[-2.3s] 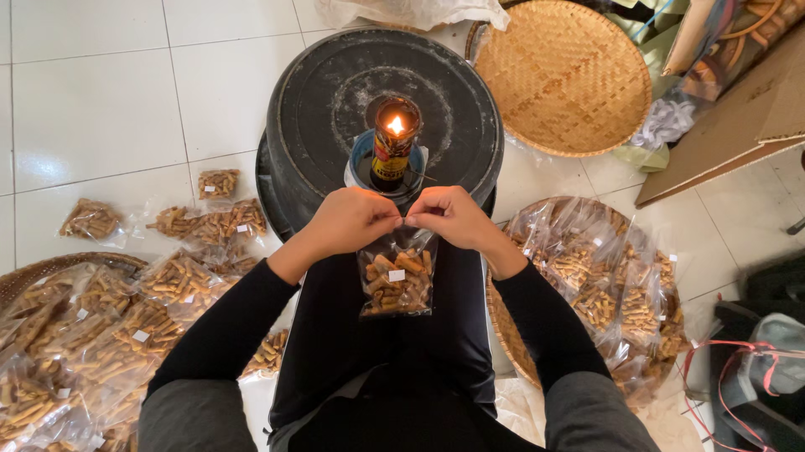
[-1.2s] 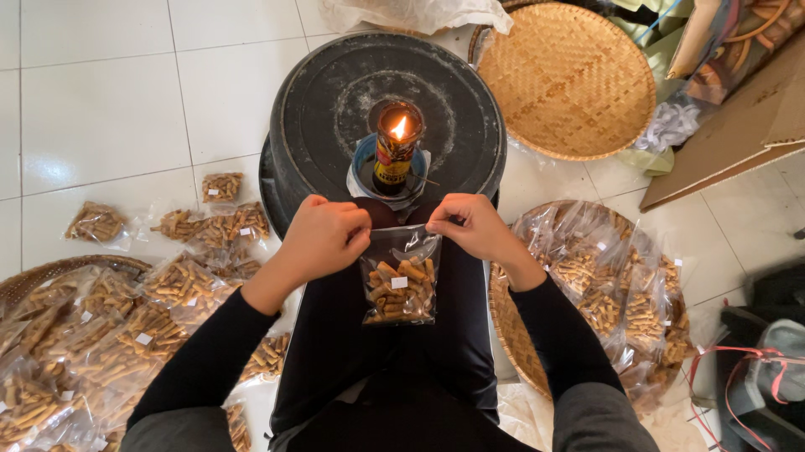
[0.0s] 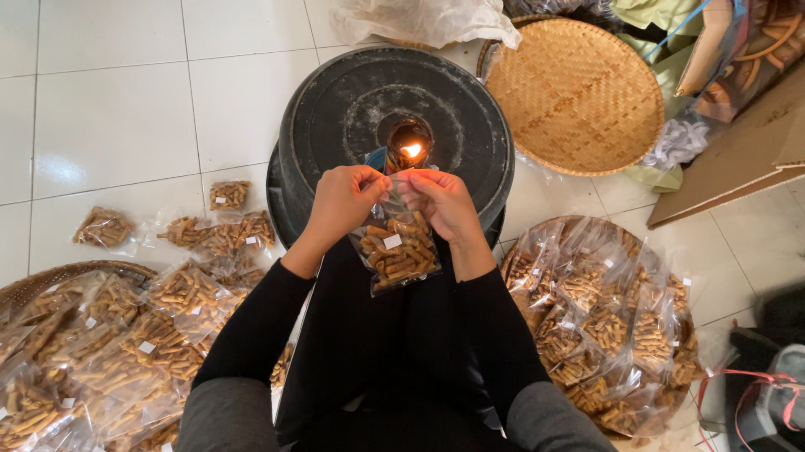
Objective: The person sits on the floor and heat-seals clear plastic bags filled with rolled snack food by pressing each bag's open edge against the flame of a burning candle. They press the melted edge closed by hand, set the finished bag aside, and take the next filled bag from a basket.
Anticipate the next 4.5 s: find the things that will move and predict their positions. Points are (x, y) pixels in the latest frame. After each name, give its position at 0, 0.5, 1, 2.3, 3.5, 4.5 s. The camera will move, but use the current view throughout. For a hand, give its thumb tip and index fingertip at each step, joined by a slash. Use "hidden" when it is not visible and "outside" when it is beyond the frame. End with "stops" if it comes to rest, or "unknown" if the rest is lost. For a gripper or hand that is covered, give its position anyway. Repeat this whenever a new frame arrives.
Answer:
clear plastic bag of rolled snacks: (396, 245) (399, 237) (401, 234) (409, 225) (416, 218) (424, 215)
left hand: (387, 181)/(386, 184) (386, 172)/(386, 180) (385, 170)/(390, 177) (382, 166)/(385, 170) (383, 163)/(375, 144) (385, 163)/(374, 144)
right hand: (415, 176)/(403, 175) (416, 165)/(414, 170) (423, 165)/(418, 167) (436, 155)/(431, 158) (449, 154)/(447, 156) (462, 154)/(459, 156)

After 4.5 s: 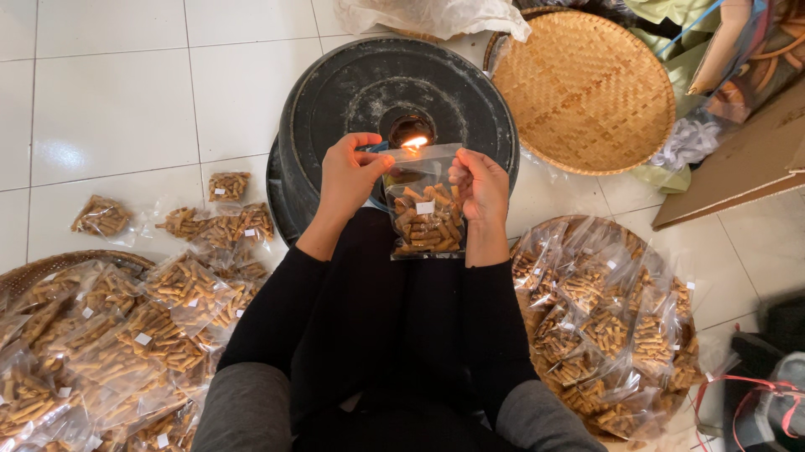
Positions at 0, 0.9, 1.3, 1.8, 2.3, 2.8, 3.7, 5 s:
clear plastic bag of rolled snacks: (425, 212) (440, 211) (444, 212) (445, 213) (442, 208) (436, 205) (415, 219) (450, 204)
left hand: (387, 158)/(376, 138) (403, 159)/(381, 144) (407, 159)/(380, 148) (408, 161)/(378, 155) (401, 159)/(374, 152) (389, 161)/(362, 154) (356, 195)/(331, 189) (409, 155)/(378, 149)
right hand: (466, 151)/(463, 153) (484, 154)/(482, 156) (488, 156)/(486, 158) (488, 155)/(486, 158) (485, 149)/(482, 150) (472, 142)/(471, 145) (436, 149)/(431, 152) (488, 138)/(486, 142)

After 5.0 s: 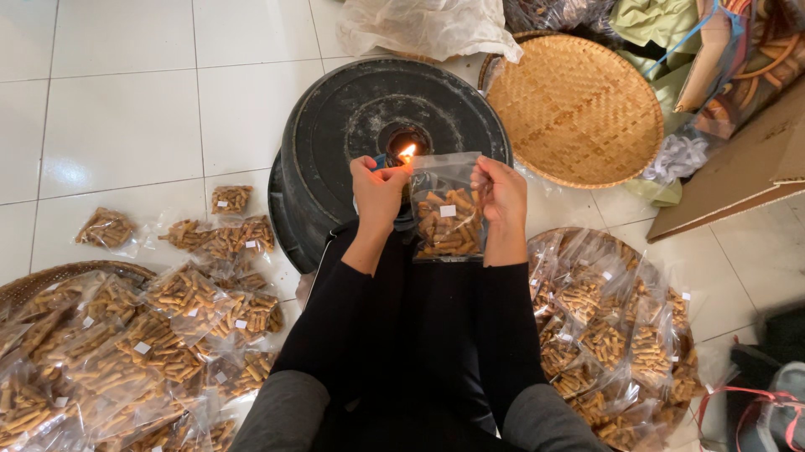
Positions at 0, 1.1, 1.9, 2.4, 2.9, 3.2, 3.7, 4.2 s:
clear plastic bag of rolled snacks: (447, 215) (433, 275) (413, 282) (407, 286) (281, 266) (58, 322) (115, 395) hidden
clear plastic bag of rolled snacks: hidden (595, 417) (595, 417) (595, 417) (595, 417) (595, 417) (608, 419) (622, 397)
left hand: (406, 168)/(376, 163) (409, 255)/(381, 264) (413, 248)/(411, 241) (384, 251)/(404, 234) (190, 262)/(215, 235) outside/(25, 289) (97, 389)/(104, 364) (279, 226)/(264, 211)
right hand: (483, 152)/(480, 155) (440, 271)/(444, 229) (430, 258)/(433, 235) (475, 240)/(431, 240) (581, 265)/(541, 238) (585, 355)/(617, 373) (630, 402)/(624, 406) (610, 369)/(614, 369)

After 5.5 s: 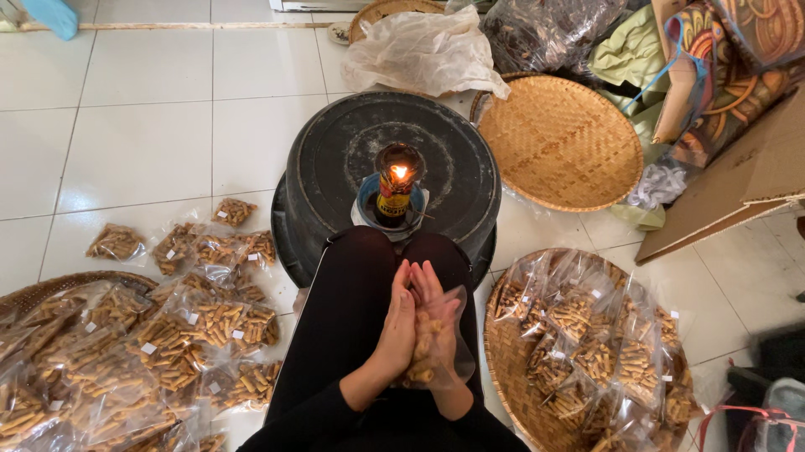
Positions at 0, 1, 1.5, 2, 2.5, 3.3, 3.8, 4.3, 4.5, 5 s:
clear plastic bag of rolled snacks: (434, 342) (407, 295) (405, 294) (400, 285) (400, 285) (404, 281) (401, 285) (403, 294) stops
left hand: (404, 292)/(408, 264) (395, 262)/(401, 251) (390, 262)/(396, 255) (380, 254)/(390, 238) (380, 237)/(388, 230) (392, 245)/(388, 239) (390, 243)/(388, 241) (404, 252)/(401, 251) stops
right hand: (459, 299)/(426, 264) (439, 270)/(437, 269) (439, 252)/(442, 240) (435, 263)/(437, 240) (440, 262)/(438, 238) (439, 250)/(444, 249) (432, 249)/(428, 249) (428, 257)/(426, 256) (415, 255)/(412, 245) (409, 254)/(411, 254)

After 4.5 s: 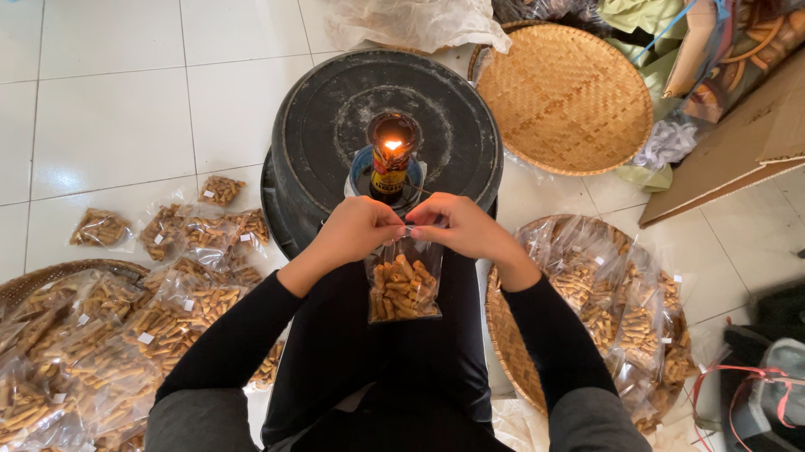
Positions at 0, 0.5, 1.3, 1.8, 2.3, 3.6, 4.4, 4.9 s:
clear plastic bag of rolled snacks: (405, 280) (404, 280) (407, 281) (403, 286) (409, 287) (386, 235) (373, 227) (375, 225)
left hand: (403, 231)/(398, 231) (400, 233)/(398, 231) (384, 237)/(382, 233) (391, 268)/(391, 243) (408, 250)/(407, 251) (370, 177)/(369, 184) (363, 165)/(363, 168) (366, 163)/(365, 167)
right hand: (415, 233)/(411, 222) (409, 232)/(411, 231) (414, 234)/(416, 236) (403, 248)/(406, 248) (424, 243)/(430, 242) (406, 174)/(400, 173) (403, 167)/(399, 164) (405, 165)/(401, 162)

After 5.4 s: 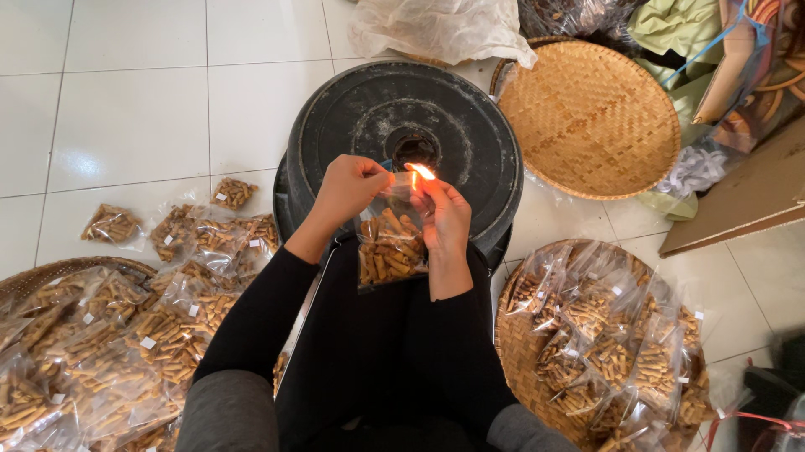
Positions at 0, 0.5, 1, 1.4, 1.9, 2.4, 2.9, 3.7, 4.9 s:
clear plastic bag of rolled snacks: (391, 240) (396, 238) (399, 236) (402, 235) (408, 236) (416, 234) (421, 233) (434, 231) (440, 233)
left hand: (388, 176)/(388, 181) (389, 177)/(389, 183) (387, 175)/(391, 173) (389, 174)/(383, 158) (387, 176)/(381, 150) (396, 176)/(384, 152) (397, 176)/(383, 152) (415, 175)/(388, 169) (415, 180)/(387, 179)
right hand: (431, 181)/(430, 180) (437, 179)/(435, 177) (441, 178)/(440, 177) (446, 180)/(446, 179) (453, 180)/(454, 179) (464, 181)/(464, 179) (470, 180)/(470, 180) (485, 183)/(487, 181) (488, 181)/(489, 180)

